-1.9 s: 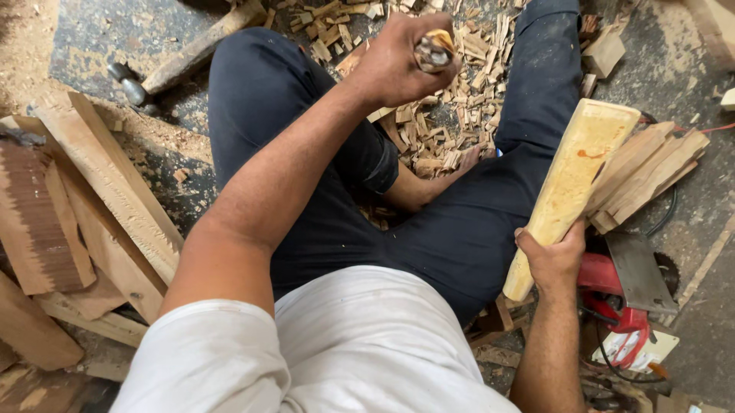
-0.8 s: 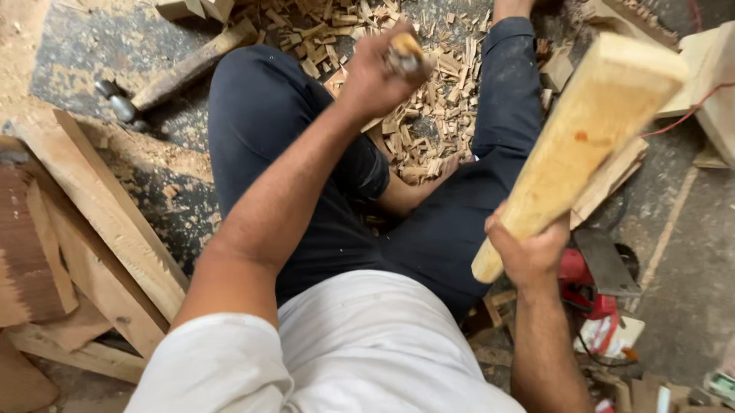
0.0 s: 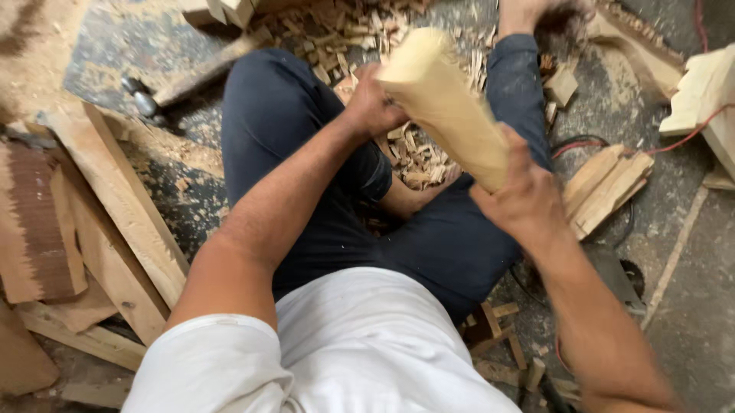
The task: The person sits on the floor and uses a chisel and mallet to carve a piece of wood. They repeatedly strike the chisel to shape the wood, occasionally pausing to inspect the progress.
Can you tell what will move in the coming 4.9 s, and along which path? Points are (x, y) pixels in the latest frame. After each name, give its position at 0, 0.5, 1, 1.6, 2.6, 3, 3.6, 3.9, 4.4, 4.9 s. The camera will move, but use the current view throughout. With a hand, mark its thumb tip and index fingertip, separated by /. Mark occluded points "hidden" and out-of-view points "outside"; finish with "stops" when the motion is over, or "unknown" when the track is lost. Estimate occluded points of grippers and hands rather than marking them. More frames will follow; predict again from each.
pale wooden mallet: (454, 115) (458, 137) (477, 167) (477, 167) (466, 163) (470, 154) (521, 149) (583, 144) (698, 183) (568, 113)
wood-handled chisel with teal neck: (426, 76) (429, 51) (454, 78) (439, 80) (381, 56) (367, 42) (402, 34) (423, 55) (414, 44) (428, 67)
small pale wood block: hidden hidden (335, 104) (328, 104) (369, 102) (369, 102) hidden hidden hidden hidden
left hand: (424, 98)/(412, 92) (455, 53)/(440, 53) (322, 115)/(312, 89) (334, 87)/(331, 59) (399, 14)/(384, 18) (378, 10)/(371, 29) (430, 42)/(425, 41) (457, 55)/(441, 54) (451, 49)/(435, 50) (459, 75)/(445, 75)
right hand: (483, 187)/(518, 134) (452, 167)/(469, 114) (420, 122)/(423, 106) (410, 121)/(419, 103) (458, 176)/(466, 147) (456, 176)/(483, 140) unknown

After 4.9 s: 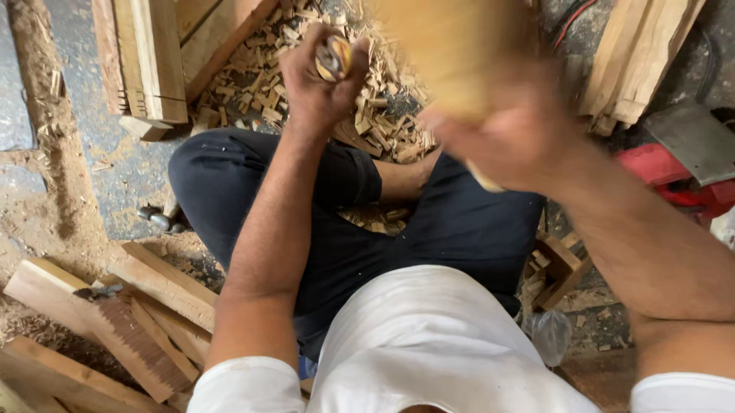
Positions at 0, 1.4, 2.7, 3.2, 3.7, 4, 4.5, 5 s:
pale wooden mallet: (442, 52) (465, 45) (558, 112) (541, 81) (610, 151) (628, 107) (439, 56) (526, 0)
wood-handled chisel with teal neck: (333, 57) (323, 26) (409, 38) (407, 37) (433, 67) (424, 46) (396, 52) (373, 56)
left hand: (366, 45)/(355, 52) (368, 44)/(346, 7) (417, 74)/(428, 32) (420, 62)/(419, 35) (428, 94)/(441, 51) (420, 78)/(439, 35) (401, 72)/(414, 31) (391, 76)/(385, 60)
right hand: (432, 136)/(443, 37) (433, 105)/(446, 38) (526, 154)/(534, 117) (540, 128)/(553, 80) (579, 167)/(586, 117) (548, 139)/(577, 103) (494, 115)/(508, 57) (453, 109)/(476, 59)

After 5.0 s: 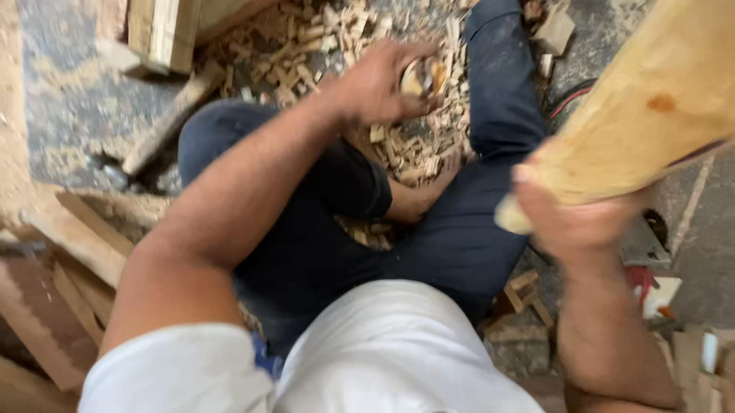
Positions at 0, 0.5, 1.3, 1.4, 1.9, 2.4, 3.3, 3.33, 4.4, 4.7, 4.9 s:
pale wooden mallet: (632, 115) (450, 87) (514, 106) (441, 78) (440, 68) (429, 103) (399, 60) (397, 54) (399, 63) (423, 107) (471, 109)
wood-handled chisel with teal neck: (421, 78) hidden hidden hidden hidden hidden hidden hidden hidden hidden (268, 53)
left hand: (434, 103)/(430, 84) (410, 86)/(411, 49) (371, 91)/(369, 58) (381, 100)/(378, 70) (367, 102)/(364, 50) (330, 118)/(325, 67) (365, 109)/(367, 67) (366, 107)/(368, 65) (364, 93)/(367, 67) (361, 55)/(357, 26) (308, 46)/(300, 27)
right hand: (499, 164)/(537, 129) (456, 159)/(504, 66) (491, 204)/(651, 116) (441, 189)/(529, 85) (430, 163)/(490, 35) (473, 259)/(548, 152) (410, 174)/(433, 67) (409, 168)/(428, 61) (404, 157)/(453, 73) (421, 179)/(476, 108) (455, 221)/(564, 141)

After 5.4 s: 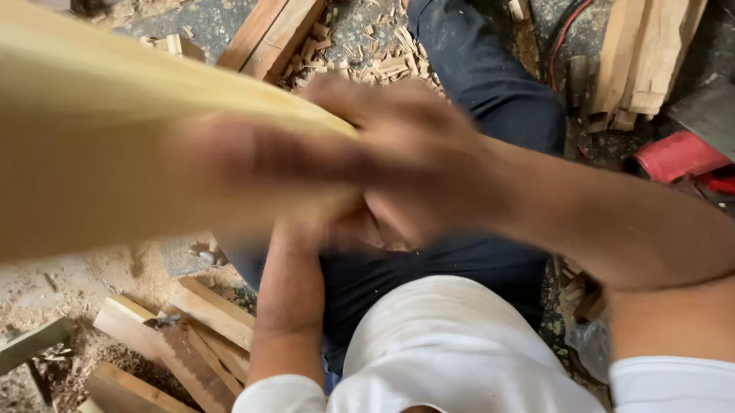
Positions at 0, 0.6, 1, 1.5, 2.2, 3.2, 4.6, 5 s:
pale wooden mallet: (149, 149) (298, 116) (376, 97) (376, 119) (360, 127) (384, 123) (261, 153) (162, 103)
wood-handled chisel with teal neck: (264, 122) (282, 108) (293, 99) (266, 138) (234, 182) (284, 134) hidden hidden
small pale wood block: (319, 157) (319, 157) (319, 157) (315, 173) (315, 168) (348, 150) stops
left hand: (304, 125)/(301, 116) (322, 107)/(315, 96) (318, 114)/(292, 76) (313, 169)/(306, 155) (325, 191)/(294, 168) (255, 126)/(241, 132) (299, 142)/(287, 126) (259, 105)/(251, 84)
right hand: (311, 213)/(230, 139) (347, 172)/(293, 105) (390, 160)/(412, 89) (371, 152)/(396, 101) (358, 161)/(373, 108) (378, 146)/(396, 114) (291, 186)/(220, 139) (307, 168)/(257, 93)

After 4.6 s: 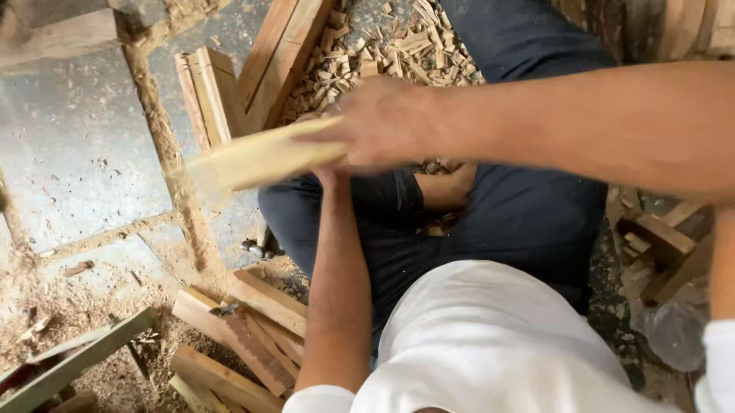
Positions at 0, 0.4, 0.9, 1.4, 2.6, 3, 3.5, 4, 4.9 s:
pale wooden mallet: (281, 155) (179, 121) (34, 253) (218, 128) (93, 364) (139, 167) (202, 160) (206, 139) (483, 82)
wood-handled chisel with teal neck: hidden hidden hidden hidden (358, 130) hidden hidden hidden (373, 75)
left hand: (327, 134)/(315, 118) (284, 102)/(275, 82) (324, 156)/(315, 136) (293, 116)/(285, 96) (344, 159)/(343, 135) (332, 137)/(330, 115) (347, 125)/(353, 101) (321, 114)/(327, 89) (355, 71)/(343, 76)
right hand: (316, 183)/(239, 148) (327, 165)/(262, 100) (274, 299)/(152, 264) (343, 176)/(291, 120) (267, 312)/(205, 294) (288, 199)/(227, 154) (368, 192)/(330, 149) (368, 179)/(324, 113) (509, 162)/(541, 91)

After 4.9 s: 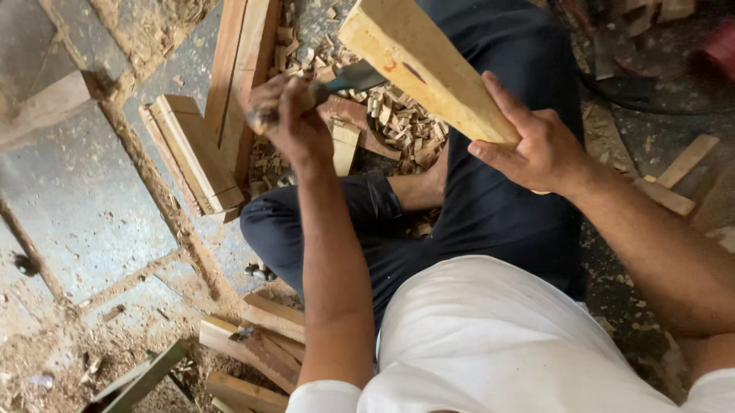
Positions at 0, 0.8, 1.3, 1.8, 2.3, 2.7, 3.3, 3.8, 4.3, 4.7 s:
pale wooden mallet: (431, 75) (301, 145) (75, 370) (197, 227) (225, 92) (131, 190) hidden (70, 163) (349, 25) (378, 10)
wood-handled chisel with teal neck: (324, 87) (282, 176) (285, 164) (282, 157) (280, 147) (309, 128) (291, 128) (276, 129) (245, 131) (335, 88)
small pale wood block: (343, 147) (343, 147) (343, 147) (343, 147) (343, 147) (343, 147) (343, 147) (343, 147) (343, 147) (327, 156)
left hand: (304, 87)/(293, 95) (291, 148)/(278, 157) (306, 131)/(295, 130) (308, 114)/(294, 110) (280, 141)/(264, 151) (330, 149)/(315, 146) (312, 124)/(295, 118) (290, 107)/(267, 100) (228, 131)/(214, 142) (329, 136)/(288, 109)
right hand: (475, 151)/(492, 73) (409, 184)/(393, 115) (313, 188)/(236, 157) (345, 159)/(274, 134) (379, 166)/(353, 78) (301, 236)/(231, 171) (294, 181)/(218, 142) (325, 138)/(274, 85) (378, 83)/(371, 27) (351, 110)/(340, 73)

